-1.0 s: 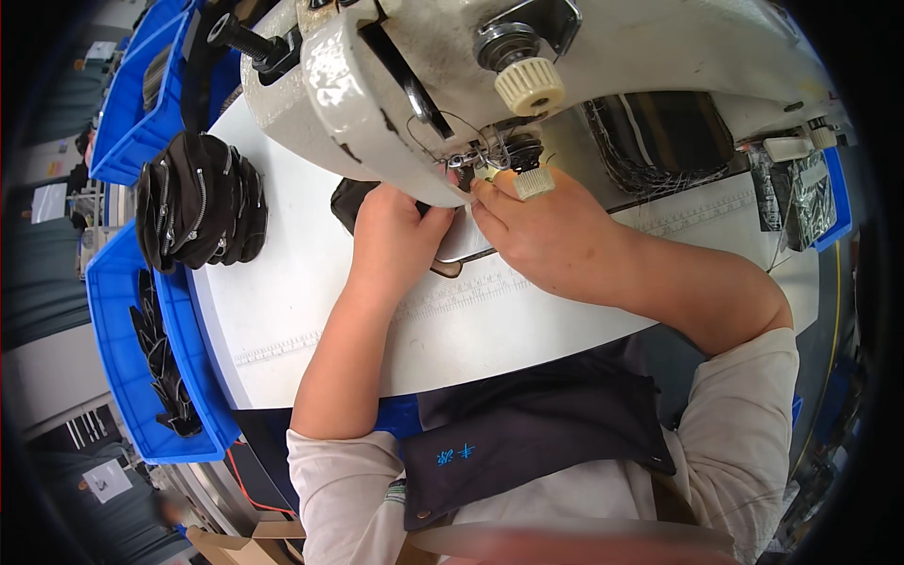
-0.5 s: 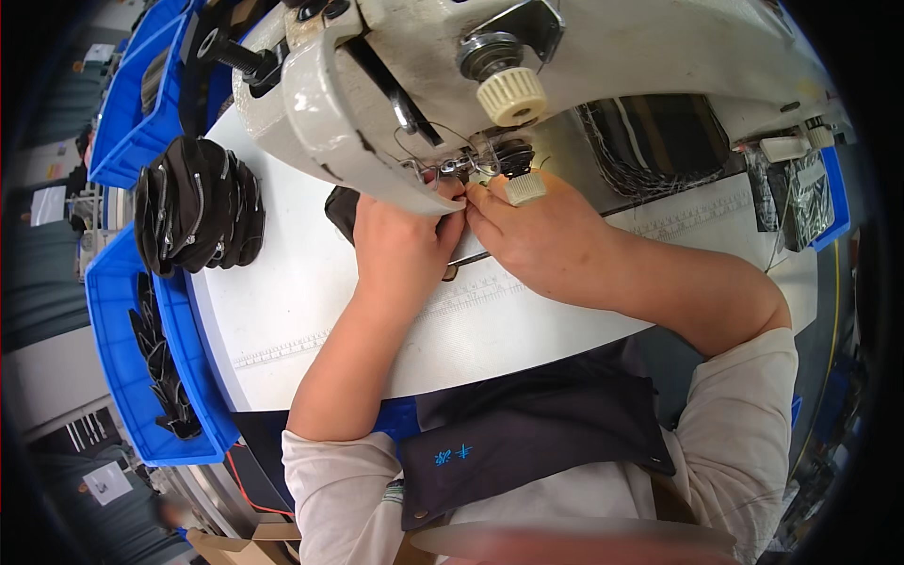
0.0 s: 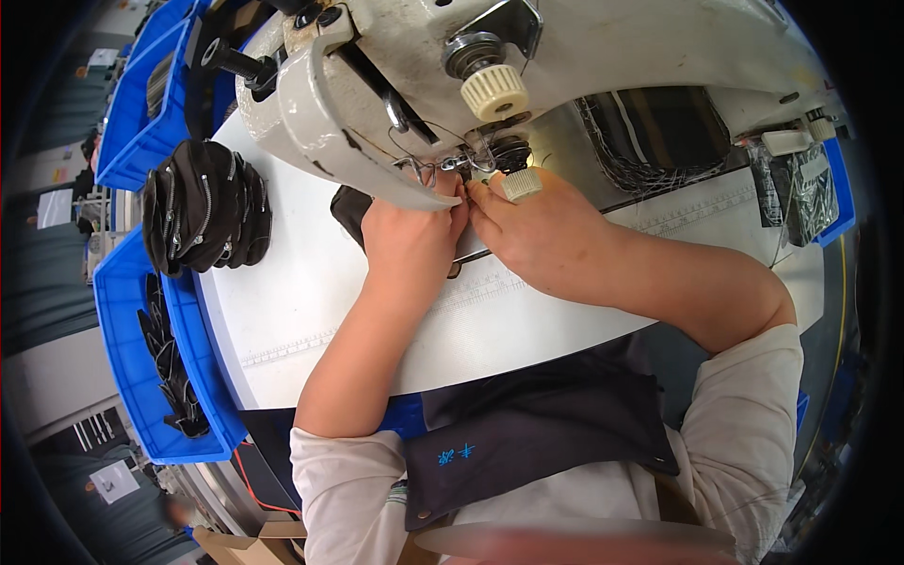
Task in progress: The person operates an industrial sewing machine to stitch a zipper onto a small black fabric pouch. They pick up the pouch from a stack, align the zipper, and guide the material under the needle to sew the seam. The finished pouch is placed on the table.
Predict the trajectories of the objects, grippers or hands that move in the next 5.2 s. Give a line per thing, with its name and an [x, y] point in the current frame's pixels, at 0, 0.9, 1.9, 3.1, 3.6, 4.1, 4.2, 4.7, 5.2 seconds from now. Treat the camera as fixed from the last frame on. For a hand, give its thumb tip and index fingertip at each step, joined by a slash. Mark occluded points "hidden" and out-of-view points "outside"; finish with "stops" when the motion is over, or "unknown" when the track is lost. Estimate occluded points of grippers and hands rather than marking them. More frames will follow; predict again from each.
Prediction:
small black zippered pouch: [395, 206] [398, 212] [403, 215] [415, 223] [419, 215] [417, 210] [419, 210] [428, 225] [427, 232]
left hand: [455, 200]/[447, 181] [450, 216]/[465, 191] [460, 219]/[469, 184] [446, 200]/[448, 181] [446, 188]/[440, 181] [441, 174]/[439, 167] [444, 178]/[439, 167] [435, 225]/[465, 197] [396, 188]/[379, 171]
right hand: [510, 240]/[502, 226] [520, 216]/[519, 217] [524, 205]/[515, 201] [498, 267]/[492, 256] [487, 237]/[476, 225] [484, 233]/[479, 229] [489, 239]/[485, 236] [496, 243]/[501, 246] [496, 243]/[501, 246]

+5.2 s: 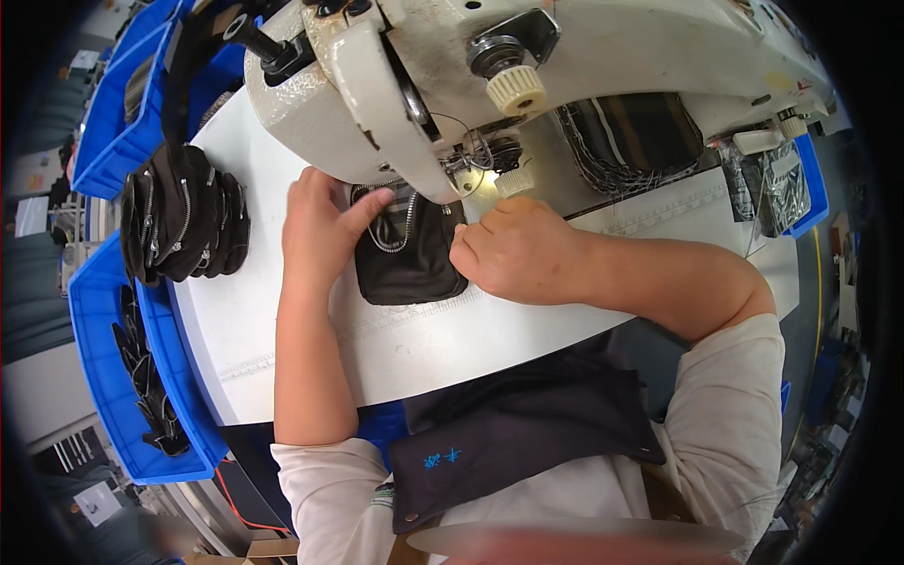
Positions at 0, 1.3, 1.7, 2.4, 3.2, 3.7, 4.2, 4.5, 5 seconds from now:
small black zippered pouch: [408, 237] [410, 238] [413, 238] [415, 223] [407, 208] [401, 194] [402, 186] [399, 191] [357, 221]
left hand: [376, 194]/[358, 177] [393, 189]/[383, 175] [396, 189]/[390, 173] [409, 212]/[415, 193] [434, 219]/[448, 190] [428, 202]/[443, 179] [424, 192]/[431, 180] [379, 174]/[361, 150] [343, 224]/[306, 217]
right hand: [476, 247]/[482, 249] [483, 259]/[488, 254] [482, 246]/[487, 248] [489, 238]/[486, 229] [494, 232]/[482, 216] [486, 221]/[480, 207] [482, 219]/[471, 201] [470, 214]/[468, 203] [480, 284]/[465, 264]

